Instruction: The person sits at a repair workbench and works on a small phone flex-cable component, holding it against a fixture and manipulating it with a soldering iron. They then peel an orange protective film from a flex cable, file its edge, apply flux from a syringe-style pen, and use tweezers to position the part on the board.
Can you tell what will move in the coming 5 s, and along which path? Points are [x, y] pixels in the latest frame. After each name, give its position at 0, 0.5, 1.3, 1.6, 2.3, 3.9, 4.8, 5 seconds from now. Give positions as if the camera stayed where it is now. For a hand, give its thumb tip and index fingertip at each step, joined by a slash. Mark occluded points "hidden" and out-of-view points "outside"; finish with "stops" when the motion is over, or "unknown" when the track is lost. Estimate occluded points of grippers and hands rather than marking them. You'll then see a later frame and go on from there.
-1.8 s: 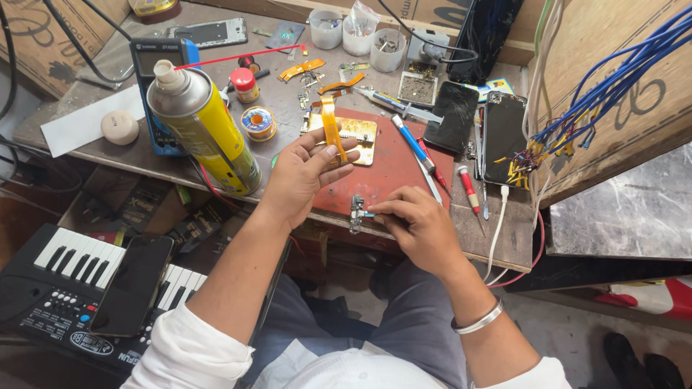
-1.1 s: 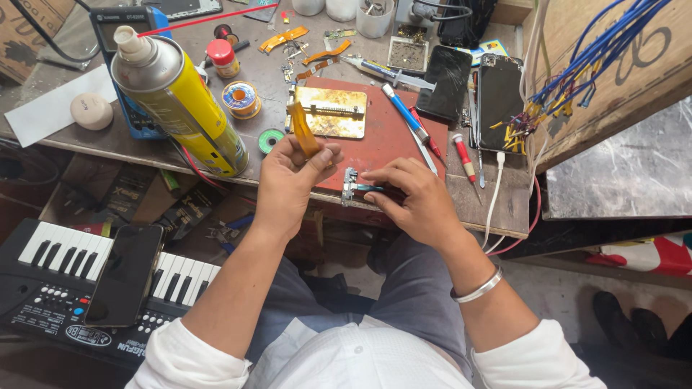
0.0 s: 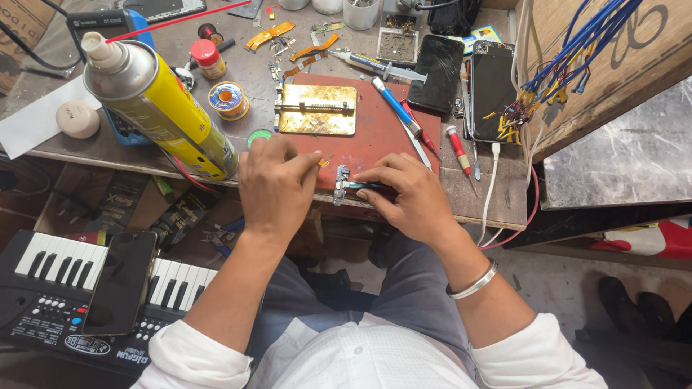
orange flex cable: [322, 163] [327, 178] [335, 176] [333, 177] [334, 178] [333, 176] [336, 171] [337, 166]
left hand: [313, 166]/[314, 158] [324, 178]/[319, 179] [335, 192]/[334, 179] [334, 193]/[335, 178] [336, 194]/[337, 179] [338, 191]/[338, 179] [336, 186]/[333, 176] [335, 180]/[334, 170]
right hand: [361, 195]/[357, 179] [364, 197]/[358, 180] [368, 202]/[364, 185] [369, 204]/[366, 187] [371, 206]/[367, 190] stops

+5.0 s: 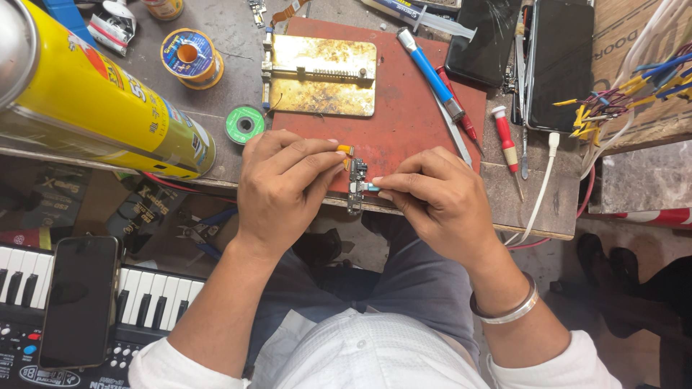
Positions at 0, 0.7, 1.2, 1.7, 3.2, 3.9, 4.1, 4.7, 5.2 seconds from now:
orange flex cable: [343, 150] [343, 152] [343, 153] [336, 142] [344, 147] [342, 155] [342, 157] [326, 164] [328, 168]
small charging-port circuit board: [357, 185] [357, 185] [356, 181] [353, 173] [355, 170] [357, 177] [356, 178] [356, 187] [355, 190]
USB cable with blue plug: [373, 188] [374, 189] [371, 182] [368, 171] [370, 170] [372, 177] [372, 178] [372, 188] [372, 191]
left hand: [339, 168]/[339, 156] [344, 176]/[343, 164] [328, 162]/[339, 141] [324, 142]/[340, 121] [336, 161]/[344, 143] [330, 161]/[337, 151] [328, 168]/[336, 159] [332, 170]/[335, 155] [332, 174]/[336, 163]
right hand: [387, 196]/[379, 179] [390, 196]/[380, 180] [388, 190]/[380, 175] [381, 179]/[375, 167] [381, 176]/[376, 164] [385, 182]/[378, 170] [385, 185]/[379, 172] [386, 194]/[379, 181] [388, 197]/[379, 184]

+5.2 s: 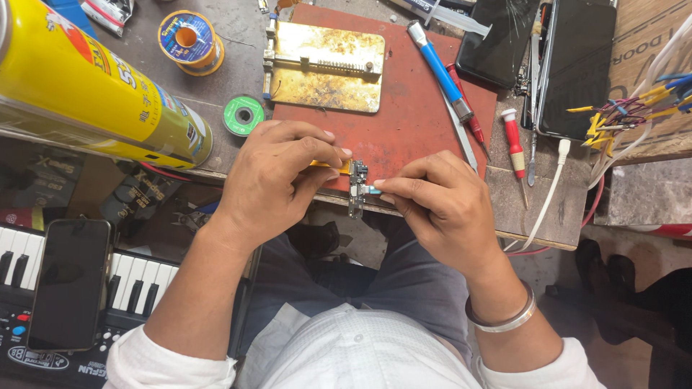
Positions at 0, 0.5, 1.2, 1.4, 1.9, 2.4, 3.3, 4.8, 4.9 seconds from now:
orange flex cable: [330, 164] [344, 168] [344, 168] [343, 169] [342, 168] hidden hidden outside outside
small charging-port circuit board: [357, 188] [355, 187] [355, 189] [354, 188] [353, 188] [365, 161] [364, 141] stops
USB cable with blue plug: [374, 190] [372, 190] [371, 192] [371, 192] [371, 191] [381, 169] [384, 156] stops
left hand: [334, 170]/[339, 160] [333, 172]/[340, 162] [333, 170]/[338, 159] [331, 172]/[338, 162] [332, 171]/[339, 159] [335, 163]/[328, 153] outside outside outside
right hand: [390, 198]/[382, 184] [389, 199]/[380, 185] [387, 198]/[379, 184] [387, 197]/[379, 184] [385, 197]/[379, 183] [397, 173]/[389, 161] [391, 153]/[388, 139] [386, 158]/[383, 145] [387, 157]/[384, 143]

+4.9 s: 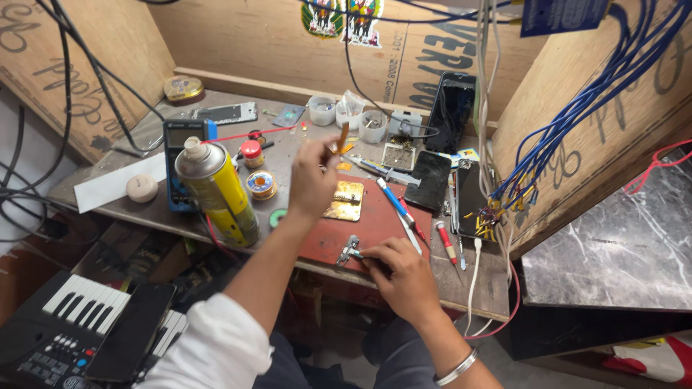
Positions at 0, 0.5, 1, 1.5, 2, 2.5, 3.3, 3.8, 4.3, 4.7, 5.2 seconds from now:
orange flex cable: [343, 137] [320, 238] [312, 243] [313, 242] [330, 253] [343, 287] [346, 328] [345, 325] [371, 321] [347, 289] [341, 285]
left hand: [336, 157]/[339, 140] [317, 240]/[314, 235] [316, 248]/[310, 236] [317, 248]/[304, 223] [336, 264]/[322, 228] [346, 301]/[335, 260] [347, 338]/[345, 296] [342, 330]/[346, 304] [365, 322]/[369, 283] [346, 299]/[340, 266] [340, 292]/[332, 262]
right hand: [367, 263]/[364, 253] [370, 266]/[367, 257] [371, 272]/[368, 264] [371, 277]/[372, 258] [359, 278]/[358, 262] [374, 313]/[376, 306] [377, 353]/[374, 327] [359, 340]/[369, 307] [366, 310]/[385, 267] [383, 250]/[396, 231] [354, 270]/[356, 256]

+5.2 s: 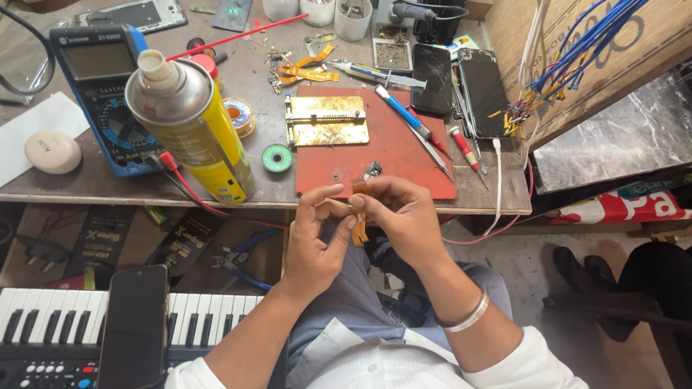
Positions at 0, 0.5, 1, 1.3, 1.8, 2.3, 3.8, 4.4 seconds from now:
orange flex cable: [359, 214] [340, 197] [348, 207] [348, 224] [346, 220] [351, 226] [342, 222] [342, 219]
left hand: [354, 221]/[339, 190] [339, 209]/[337, 200] [340, 208]/[342, 211] [330, 205]/[334, 211] [320, 196]/[321, 202] [334, 205]/[332, 209] [323, 201]/[318, 200] [320, 201]/[316, 199]
right hand: [363, 194]/[360, 179] [351, 214]/[344, 194] [361, 204]/[358, 207] [354, 236]/[347, 211] [387, 202]/[384, 198] [348, 224]/[346, 206] [351, 243]/[348, 234] [368, 228]/[365, 218]

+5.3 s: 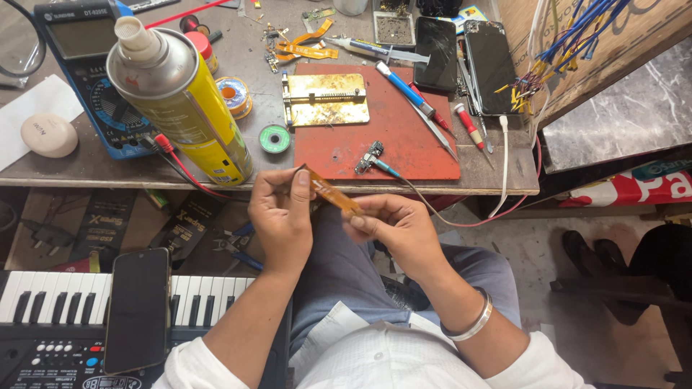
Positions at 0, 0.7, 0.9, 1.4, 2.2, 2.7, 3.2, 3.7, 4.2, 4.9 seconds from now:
orange flex cable: [332, 194] [349, 194] [350, 196] [357, 194] [366, 198] [372, 199] [362, 193] [333, 163] [335, 165] [340, 167]
small charging-port circuit board: [369, 158] [369, 158] [369, 158] [369, 158] [369, 158] [369, 158] [369, 158] [369, 157] [417, 116] [404, 137]
USB cable with blue plug: [384, 168] [384, 168] [384, 168] [384, 168] [384, 168] [384, 168] [384, 168] [384, 167] [430, 128] [426, 146]
left hand: [306, 177]/[301, 177] [340, 196]/[320, 171] [347, 194]/[338, 182] [338, 192]/[328, 189] [348, 201]/[332, 193] [351, 201]/[335, 195] [345, 199]/[329, 193] [315, 177]/[299, 174] [318, 181]/[309, 179] [323, 183]/[313, 183]
right hand: [364, 218]/[357, 209] [376, 198]/[375, 190] [384, 195]/[379, 182] [381, 198]/[384, 170] [385, 180]/[374, 171] [389, 179]/[384, 156] [380, 186]/[372, 173] [391, 178]/[397, 158] [430, 138]/[430, 124] [411, 141]/[419, 138]

